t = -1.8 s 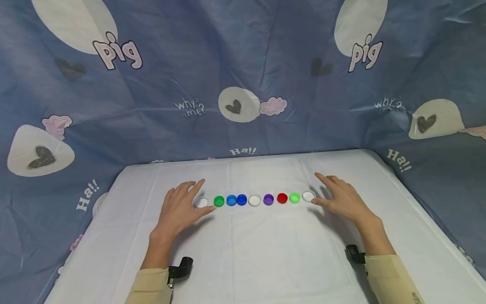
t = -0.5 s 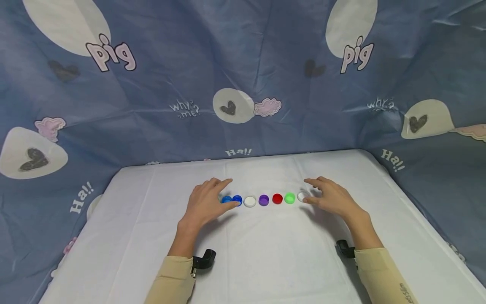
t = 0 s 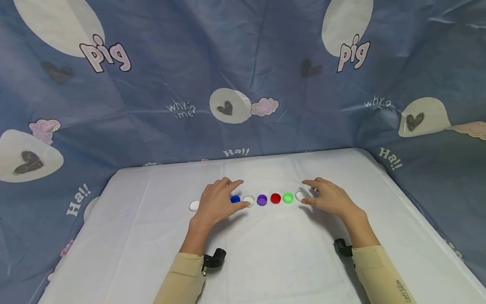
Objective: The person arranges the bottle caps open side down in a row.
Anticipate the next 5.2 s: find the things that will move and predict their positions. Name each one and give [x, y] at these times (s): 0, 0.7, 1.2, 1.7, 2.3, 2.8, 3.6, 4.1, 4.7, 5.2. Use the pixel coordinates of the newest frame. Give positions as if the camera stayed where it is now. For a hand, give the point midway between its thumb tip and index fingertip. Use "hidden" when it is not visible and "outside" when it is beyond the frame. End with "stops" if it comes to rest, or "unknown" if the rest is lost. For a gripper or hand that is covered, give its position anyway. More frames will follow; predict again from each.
left hand: [241, 192] [257, 193] [267, 194] [275, 195] [284, 195] [291, 193] [294, 194] [294, 194] [294, 192] [294, 189]

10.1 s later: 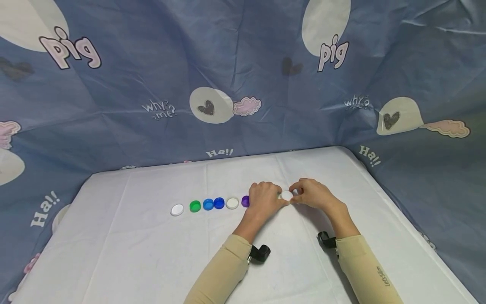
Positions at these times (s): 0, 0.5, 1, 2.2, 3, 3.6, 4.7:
left hand: [281, 198] [276, 196] [272, 196] [266, 199] [267, 192] stops
right hand: [285, 197] [284, 195] [278, 194] [270, 200] [269, 194] [268, 193] [272, 190]

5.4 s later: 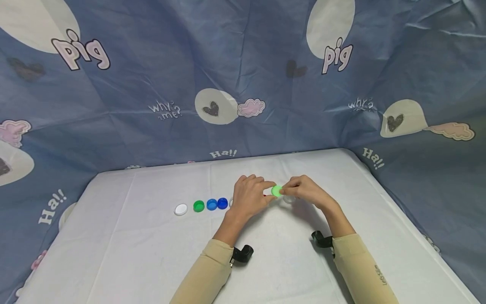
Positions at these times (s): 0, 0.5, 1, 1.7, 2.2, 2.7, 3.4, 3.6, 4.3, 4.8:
left hand: [271, 191] [270, 189] [270, 190] [271, 194] [270, 198] [270, 199] [266, 196] [264, 195] [257, 199] [257, 199]
right hand: [275, 192] [274, 190] [273, 191] [274, 194] [274, 199] [274, 199] [271, 196] [269, 195] [260, 200] [261, 201]

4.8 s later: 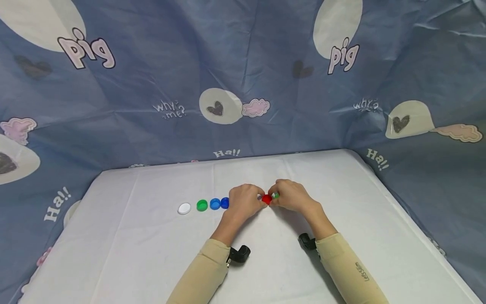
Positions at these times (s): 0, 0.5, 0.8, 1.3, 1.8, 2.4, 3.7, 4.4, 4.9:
red bottle cap: [267, 198] [266, 197] [266, 195] [267, 193] [266, 191] [265, 187] [267, 190] [265, 189] [265, 193]
left hand: [261, 199] [261, 198] [261, 197] [261, 194] [260, 191] [259, 189] [261, 191] [259, 191] [259, 194]
right hand: [264, 202] [262, 200] [262, 199] [264, 195] [264, 192] [264, 189] [265, 190] [263, 192] [262, 194]

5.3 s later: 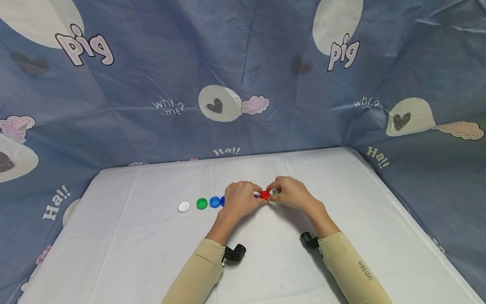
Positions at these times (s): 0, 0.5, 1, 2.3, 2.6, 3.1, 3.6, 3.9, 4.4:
purple bottle cap: [257, 196] [257, 196] [257, 196] [250, 200] [250, 200] [250, 196] [252, 192] [250, 191] [248, 187]
left hand: [260, 196] [260, 200] [260, 200] [246, 200] [246, 200] [247, 197] [246, 192] [246, 191] [243, 188]
right hand: [262, 197] [263, 200] [263, 200] [249, 201] [249, 202] [248, 197] [251, 193] [250, 192] [250, 189]

